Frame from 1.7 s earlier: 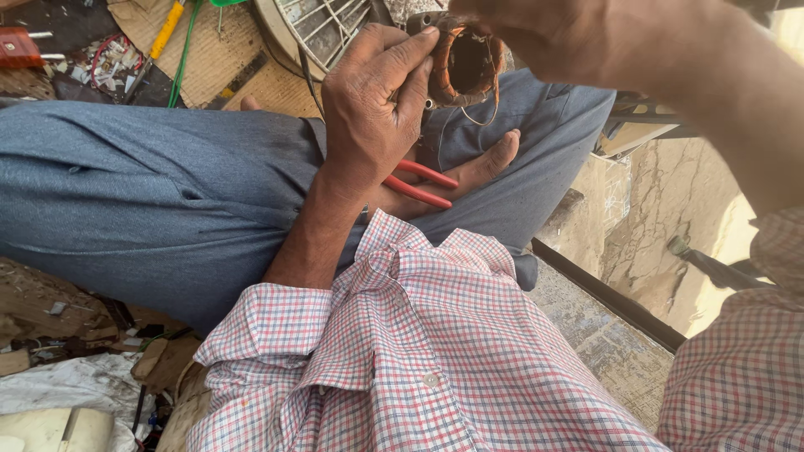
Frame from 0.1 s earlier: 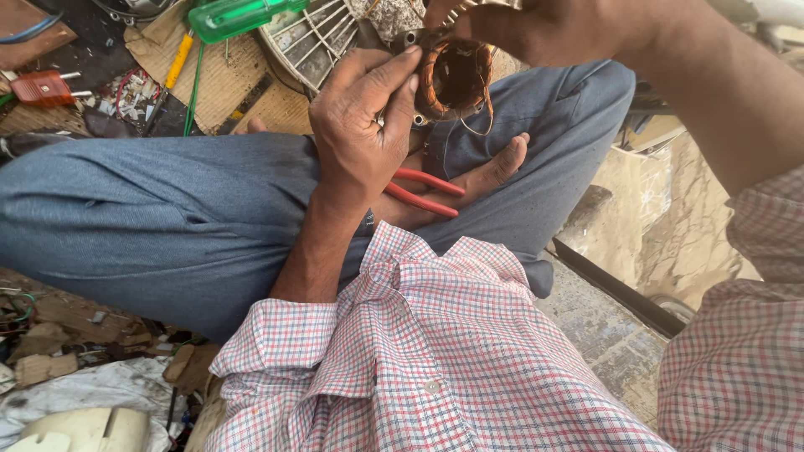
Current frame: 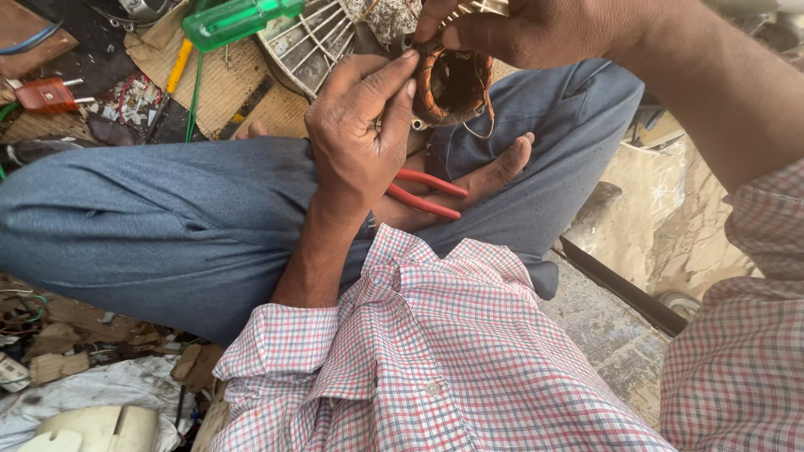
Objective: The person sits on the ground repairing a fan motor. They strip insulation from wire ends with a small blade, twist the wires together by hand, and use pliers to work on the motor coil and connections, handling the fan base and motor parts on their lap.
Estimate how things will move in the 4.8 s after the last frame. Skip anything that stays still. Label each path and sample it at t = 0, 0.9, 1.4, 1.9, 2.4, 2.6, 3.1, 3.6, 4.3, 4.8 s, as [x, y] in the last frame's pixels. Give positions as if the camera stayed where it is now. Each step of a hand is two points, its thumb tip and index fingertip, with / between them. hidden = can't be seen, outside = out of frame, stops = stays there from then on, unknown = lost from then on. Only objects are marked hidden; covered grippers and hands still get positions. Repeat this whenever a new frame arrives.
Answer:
white insulation sleeve: hidden hidden [365, 107] [366, 106] [355, 114] [359, 100] [385, 82] [392, 75] stops
left hand: [410, 81]/[412, 55] [400, 96]/[394, 82] [397, 94]/[390, 79] [394, 89]/[379, 58] [387, 89]/[347, 41] [385, 97]/[350, 51] [380, 96]/[371, 79] [386, 91]/[382, 74] [382, 89]/[376, 68] [380, 92]/[374, 77]
right hand: [442, 47]/[429, 33] [435, 73]/[414, 66] [420, 80]/[403, 71] [421, 74]/[404, 65] [409, 73]/[396, 62] [411, 90]/[406, 56] [398, 81]/[400, 53] [402, 81]/[399, 58] [403, 73]/[400, 49] [397, 65]/[394, 39]

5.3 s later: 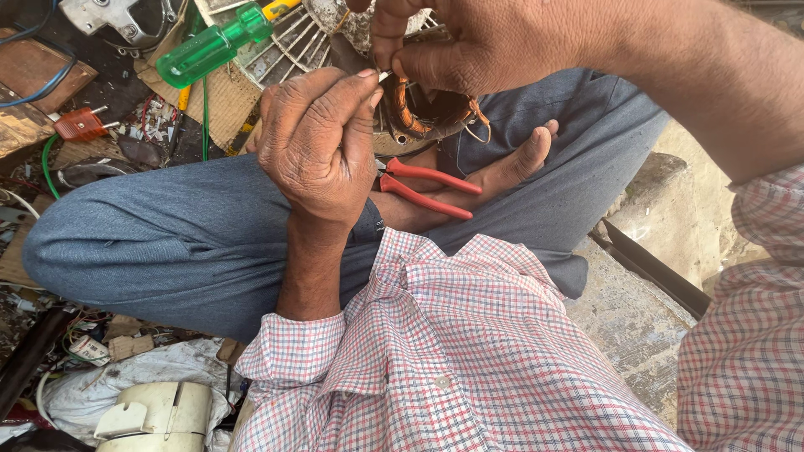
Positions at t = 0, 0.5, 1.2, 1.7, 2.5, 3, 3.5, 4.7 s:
white insulation sleeve: [381, 78] [361, 96] [357, 101] [355, 104] [370, 87] stops
left hand: [380, 90]/[369, 74] [354, 109]/[325, 62] [335, 121]/[284, 76] [335, 121]/[275, 78] [316, 117]/[263, 72] [402, 94]/[394, 54] [368, 95]/[359, 61] [418, 93]/[419, 44]
right hand: [397, 74]/[396, 43] [382, 65]/[380, 45] [356, 121]/[331, 114] [365, 92]/[347, 90] [575, 61]/[581, 42] [479, 108]/[482, 57] [463, 86]/[451, 59] [537, 4]/[541, 2]

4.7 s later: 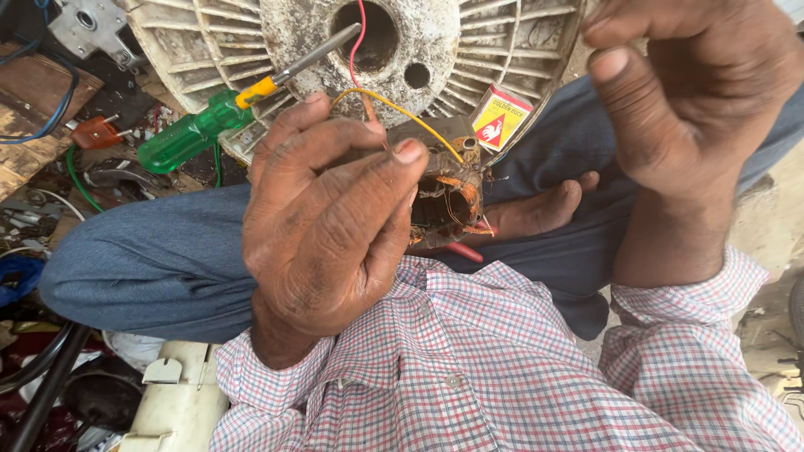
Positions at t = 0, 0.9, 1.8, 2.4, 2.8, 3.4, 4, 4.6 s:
white insulation sleeve: hidden hidden hidden hidden hidden [402, 229] [426, 175] [431, 187]
left hand: [420, 175]/[415, 149] [450, 226]/[444, 214] [290, 128]/[281, 84] [327, 117]/[314, 105] [324, 74]/[329, 62] [391, 244]/[385, 241] [397, 192]/[399, 196] [416, 199]/[399, 186]
right hand: [600, 44]/[607, 37] [603, 42]/[628, 8] [508, 136]/[524, 98] [538, 218]/[539, 193] [506, 226]/[503, 204] [428, 216]/[425, 203] [433, 173]/[431, 147] [424, 205]/[422, 178]

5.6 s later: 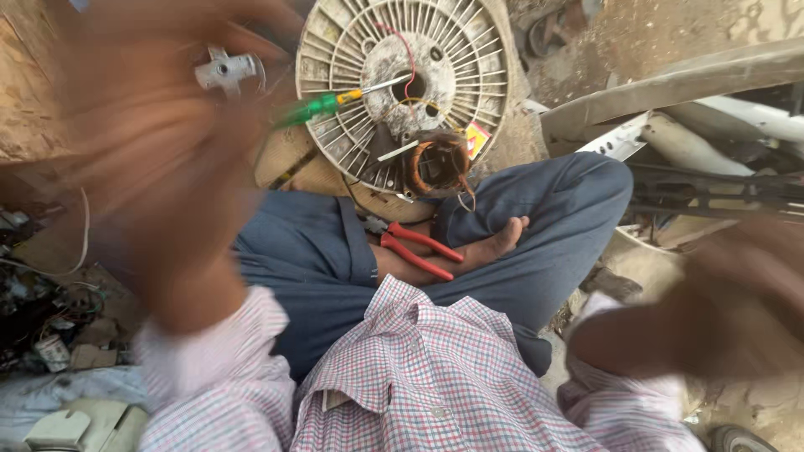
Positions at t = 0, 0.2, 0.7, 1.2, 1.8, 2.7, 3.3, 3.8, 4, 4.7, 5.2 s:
yellow lead wire: [425, 105] [425, 105] hidden hidden [427, 117] [435, 100] [429, 111] [419, 114] [431, 130] hidden hidden
left hand: [317, 136]/[301, 110] outside [636, 401]/[652, 386] [686, 359]/[713, 334] [396, 129]/[387, 116] [408, 78]/[402, 68] [402, 82]/[398, 67] [410, 75]/[413, 48] [440, 68]/[429, 29] [469, 91]/[467, 54] [491, 109]/[485, 57]

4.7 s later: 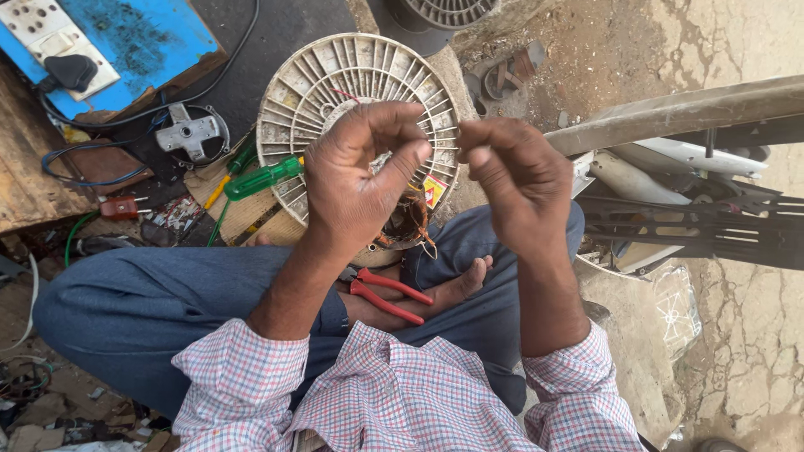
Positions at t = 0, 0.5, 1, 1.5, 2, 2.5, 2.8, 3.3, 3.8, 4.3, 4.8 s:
white insulation sleeve: hidden hidden [497, 138] [492, 138] [509, 116] [482, 127] [484, 125] [493, 113] [451, 116] [402, 104] [367, 86]
yellow lead wire: hidden hidden [438, 194] [438, 195] hidden hidden hidden [441, 135] [416, 144] [395, 151] [390, 137]
left hand: [422, 148]/[417, 116] [443, 165]/[432, 122] [447, 164]/[439, 156] [447, 163]/[438, 158] [447, 166]/[435, 146] [440, 153]/[431, 147] [440, 152]/[433, 150] [439, 157]/[431, 132] [421, 141]/[415, 139] [394, 121]/[397, 111] [373, 103]/[376, 92]
right hand: [469, 156]/[466, 137] [456, 163]/[462, 150] [491, 148]/[505, 102] [483, 148]/[496, 123] [499, 123]/[514, 96] [477, 130]/[492, 102] [478, 131]/[493, 98] [476, 121]/[498, 88] [433, 136]/[456, 87] [399, 166]/[405, 157] [403, 162]/[409, 157]

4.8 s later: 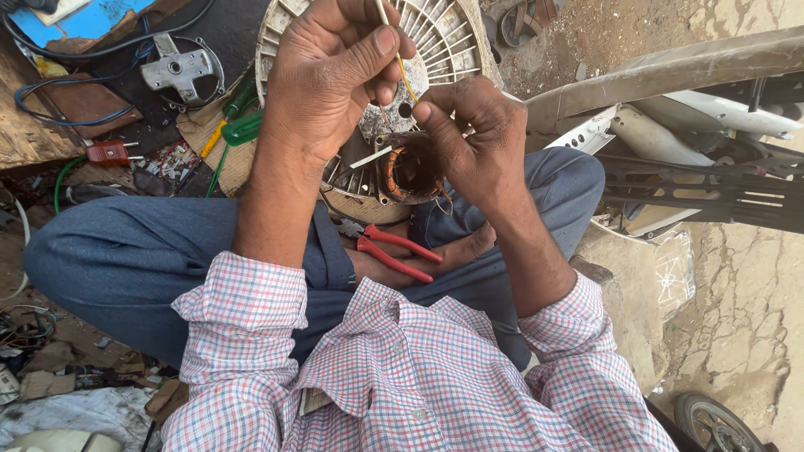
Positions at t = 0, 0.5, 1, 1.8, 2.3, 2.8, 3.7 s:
white insulation sleeve: [382, 15] [408, 55] [414, 76] [399, 94] [406, 105] [416, 103] [406, 96]
yellow lead wire: [406, 79] [405, 28] [414, 39] [381, 64] [387, 76] [398, 72] hidden
left hand: [389, 36]/[392, 23] [415, 74]/[411, 62] [423, 96]/[420, 83] [417, 113]/[413, 95] [422, 123]/[420, 102] [422, 102]/[424, 93] [407, 54]/[414, 83]
right hand: [418, 108]/[425, 103] [428, 109]/[434, 100] [436, 125]/[442, 127] [431, 138]/[429, 135] [433, 136]/[433, 139] [441, 113]/[431, 107] [415, 109]/[413, 113]

